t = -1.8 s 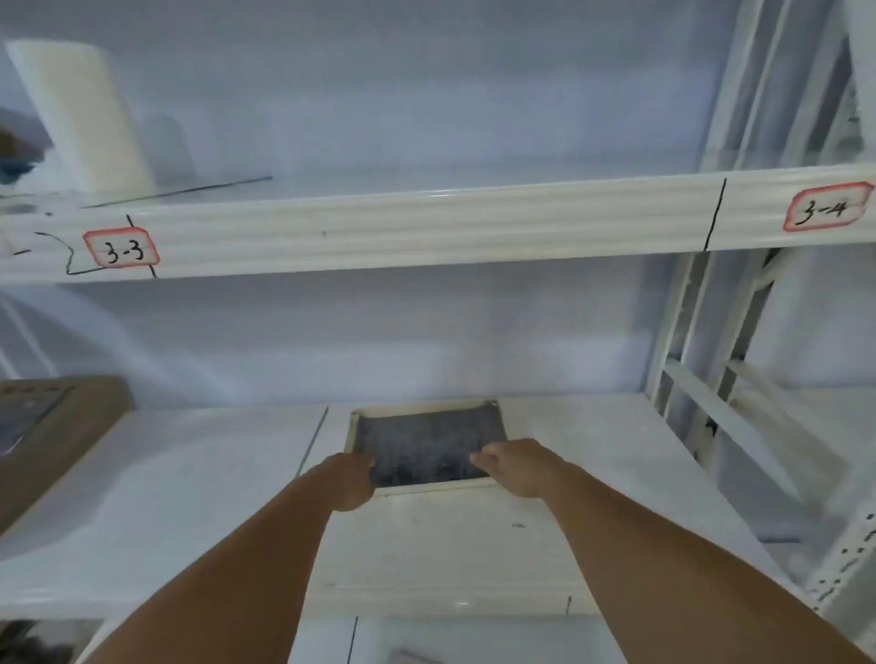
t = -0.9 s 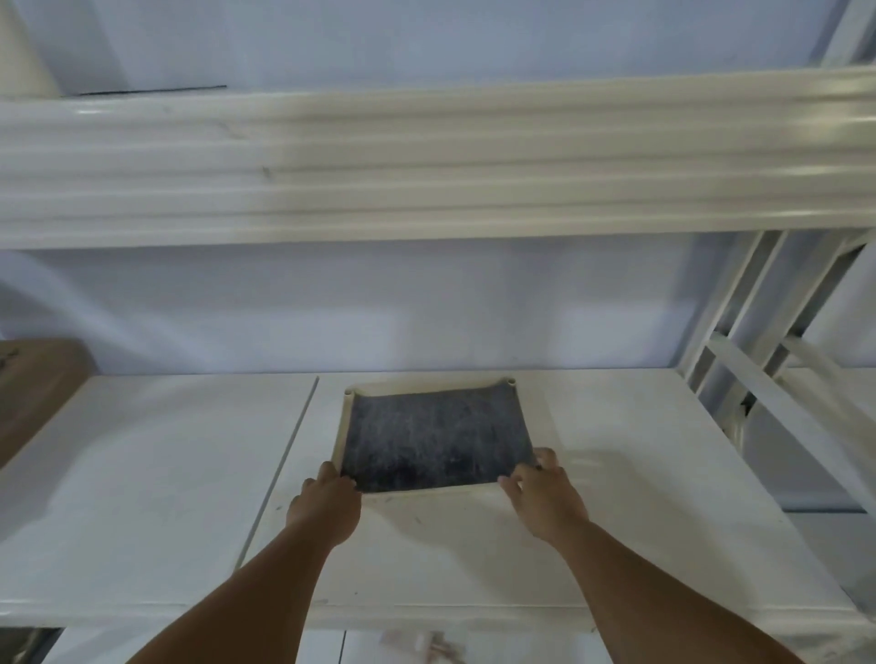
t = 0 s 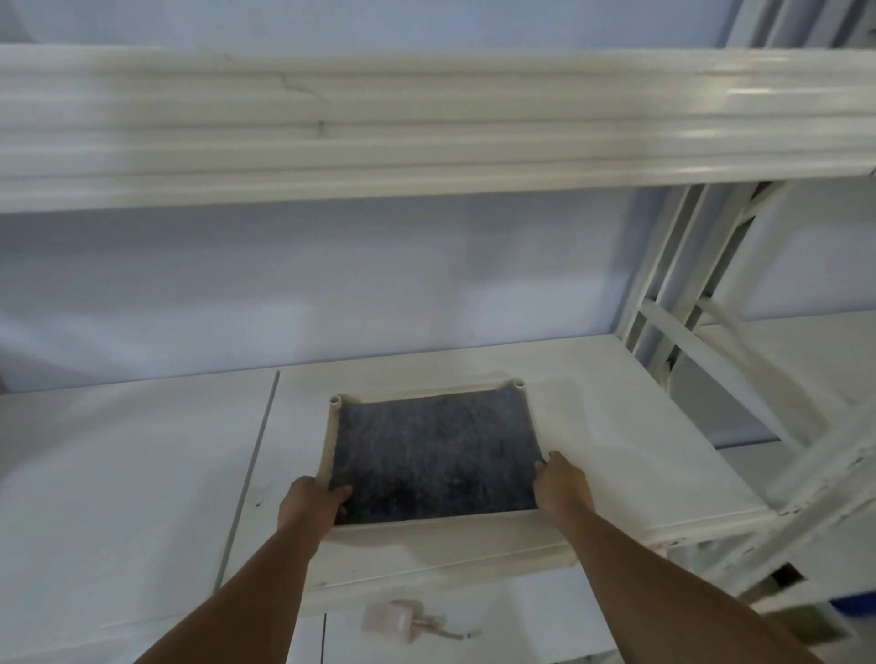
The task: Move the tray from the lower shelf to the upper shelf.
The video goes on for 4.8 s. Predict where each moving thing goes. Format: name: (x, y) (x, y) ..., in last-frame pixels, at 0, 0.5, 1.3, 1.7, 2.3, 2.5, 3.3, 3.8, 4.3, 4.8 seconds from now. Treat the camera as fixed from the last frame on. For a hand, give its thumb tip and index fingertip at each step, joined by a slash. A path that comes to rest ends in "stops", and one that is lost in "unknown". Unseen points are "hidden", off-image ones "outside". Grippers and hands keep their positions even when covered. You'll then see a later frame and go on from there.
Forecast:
white tray with dark liner: (435, 456) (551, 492) outside outside hidden hidden hidden hidden hidden hidden
left hand: (348, 488)/(332, 497) (442, 486)/(433, 482) (854, 662)/(805, 604) outside outside outside unknown
right hand: (542, 462)/(545, 470) (689, 561)/(684, 564) outside unknown

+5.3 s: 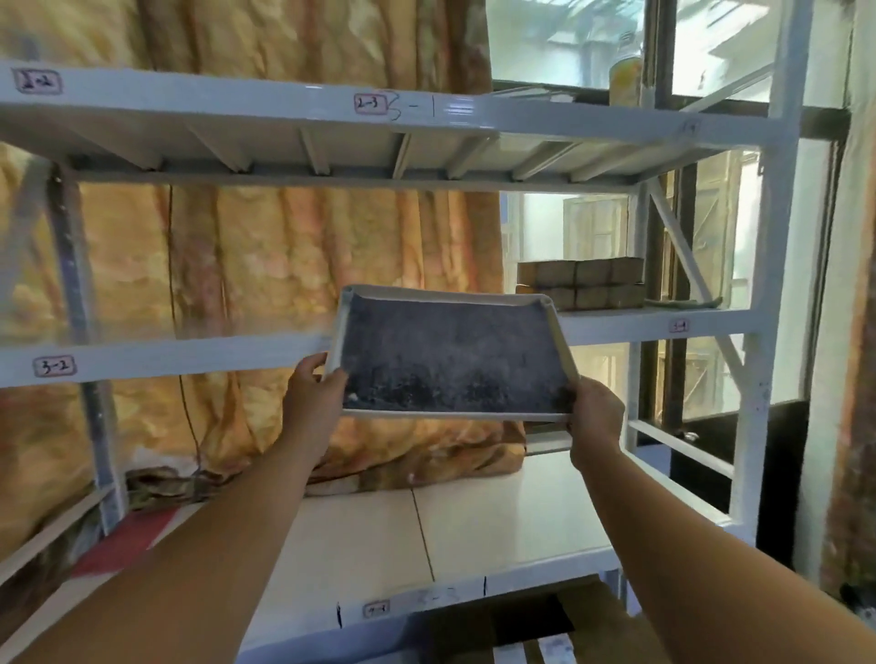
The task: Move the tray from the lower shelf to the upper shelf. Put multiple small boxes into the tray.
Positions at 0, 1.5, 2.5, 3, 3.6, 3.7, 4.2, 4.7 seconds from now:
white tray with dark liner: (452, 356) (451, 301) stops
small cardboard box: (547, 274) (547, 274) (547, 274) (547, 274) (559, 271) (559, 271) (560, 266) (562, 264)
small cardboard box: (591, 272) (591, 272) (591, 272) (591, 272) (588, 267) (580, 260) (588, 252) (592, 250)
left hand: (341, 365)/(335, 353) (387, 312)/(372, 314) (440, 272)/(435, 258) (550, 269)/(545, 243) (559, 287)/(556, 260) (559, 287)/(557, 257) (572, 273)/(560, 259) (579, 271)/(557, 256)
right hand: (571, 383)/(557, 383) (513, 295)/(522, 300) (523, 278)/(521, 281) (589, 272)/(582, 252) (573, 285)/(576, 259) (573, 281)/(578, 260) (584, 268)/(589, 260) (582, 266)/(593, 260)

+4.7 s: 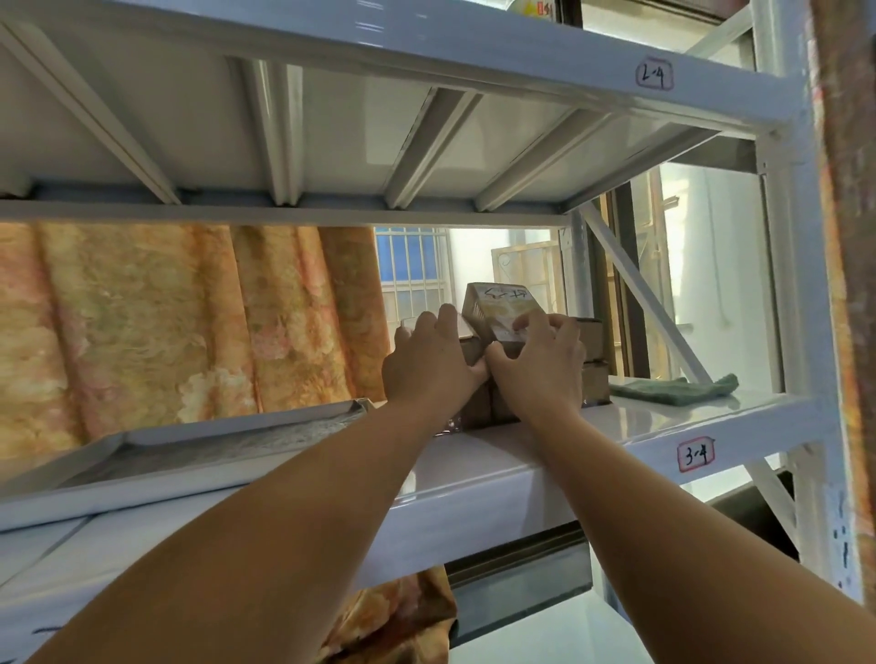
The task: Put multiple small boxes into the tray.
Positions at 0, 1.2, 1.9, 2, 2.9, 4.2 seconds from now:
small cardboard box: (452, 342) (170, 388) (94, 446) (93, 441) (98, 450) (76, 457)
small cardboard box: (505, 314) (251, 376) (169, 424) (168, 422) (174, 441) (195, 433)
left hand: (490, 351)/(449, 324) (203, 374)/(153, 357) (146, 451)/(88, 421) (143, 450)/(79, 423) (141, 456)/(107, 417) (379, 347)/(371, 291)
right hand: (496, 341)/(515, 328) (256, 344)/(289, 345) (164, 377)/(213, 398) (162, 377)/(217, 406) (153, 407)/(183, 435) (434, 318)/(435, 307)

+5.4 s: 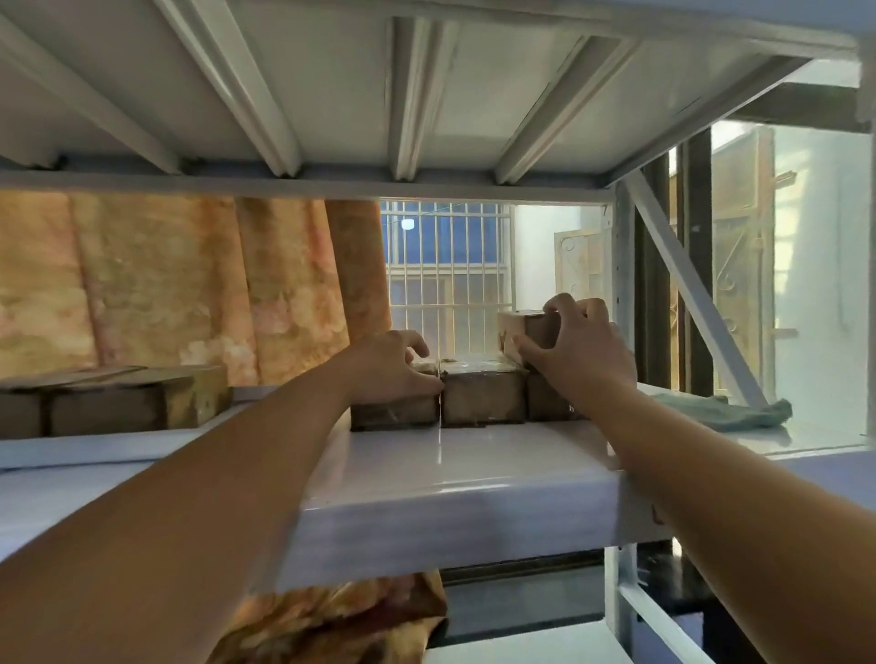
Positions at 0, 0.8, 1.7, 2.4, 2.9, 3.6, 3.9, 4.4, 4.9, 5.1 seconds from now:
small cardboard box: (534, 338) (387, 299) (252, 397) (247, 401) (242, 402) (232, 398) stops
small cardboard box: (397, 397) (294, 321) (89, 351) (111, 356) (115, 354) (60, 347) stops
left hand: (443, 378)/(430, 354) (325, 314)/(300, 302) (46, 320)/(46, 325) (66, 340)/(68, 322) (45, 335)/(24, 335) (78, 334)/(115, 301) (227, 343)/(289, 320) (491, 350)/(487, 352) (530, 389)/(507, 361) (519, 382)/(495, 348)
right hand: (516, 335)/(547, 309) (373, 290)/(407, 264) (177, 380)/(239, 378) (203, 366)/(230, 377) (216, 363)/(235, 369) (211, 285)/(251, 346) (330, 313)/(341, 313) (545, 344)/(541, 329) (519, 361)/(542, 367) (517, 378)/(546, 366)

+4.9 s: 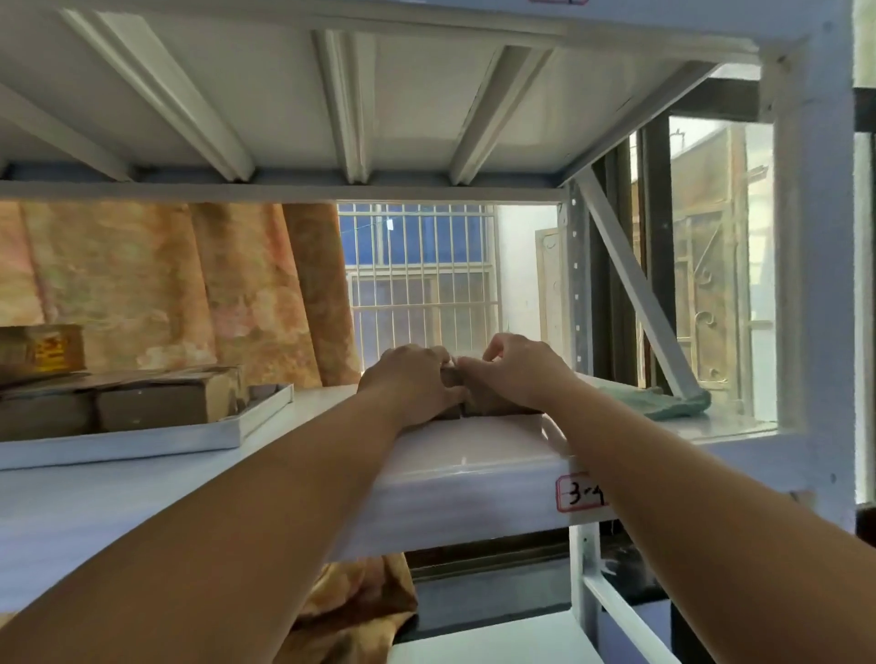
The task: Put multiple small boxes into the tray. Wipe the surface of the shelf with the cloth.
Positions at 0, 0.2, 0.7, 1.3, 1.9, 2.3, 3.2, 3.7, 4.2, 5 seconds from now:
small cardboard box: (435, 393) (429, 391) (432, 332) (348, 323) (97, 298) (93, 336) (81, 356) (79, 360) (82, 359) (51, 357)
small cardboard box: (490, 390) (481, 388) (495, 342) (433, 325) (202, 299) (150, 321) (147, 350) (149, 357) (150, 354) (170, 348)
left hand: (467, 386)/(449, 359) (456, 380)/(437, 346) (455, 338)/(432, 304) (360, 298)/(339, 281) (115, 287)/(98, 280) (103, 357)/(99, 322) (50, 353)/(71, 321) (50, 357)/(70, 322) (47, 370)/(74, 329) (288, 372)/(366, 360)
right hand: (455, 359)/(483, 364) (452, 375)/(486, 363) (477, 330)/(507, 320) (423, 308)/(449, 304) (178, 275)/(238, 274) (114, 297)/(187, 292) (85, 327)/(178, 316) (91, 350)/(175, 320) (94, 351)/(174, 310) (374, 378)/(392, 344)

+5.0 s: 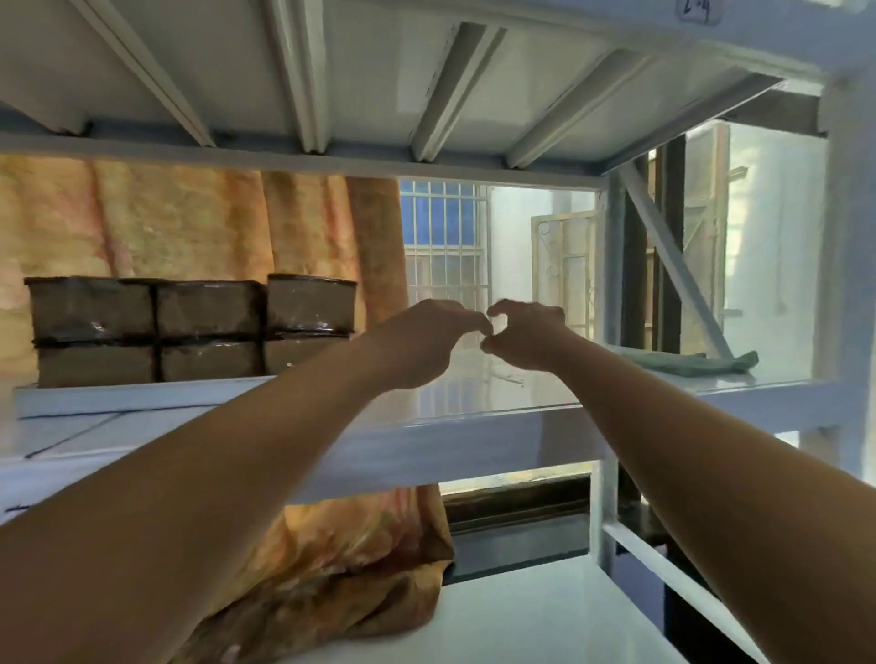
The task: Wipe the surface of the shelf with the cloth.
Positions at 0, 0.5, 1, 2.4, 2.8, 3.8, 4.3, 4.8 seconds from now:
green cloth: (682, 363) (633, 375) (607, 362) (508, 369) (497, 375) (465, 384) (475, 400) (470, 398)
left hand: (430, 328)/(493, 320) (504, 321)/(544, 320) (530, 339)/(538, 337) (439, 302)/(444, 294) (476, 359)/(461, 365) (439, 335)/(445, 335) (465, 320)/(468, 330) (456, 333)/(469, 343)
right hand: (481, 338)/(486, 310) (612, 365)/(620, 365) (616, 344)/(623, 335) (563, 300)/(568, 280) (493, 363)/(489, 380) (438, 372)/(428, 374) (446, 390)/(420, 383) (446, 392)/(420, 382)

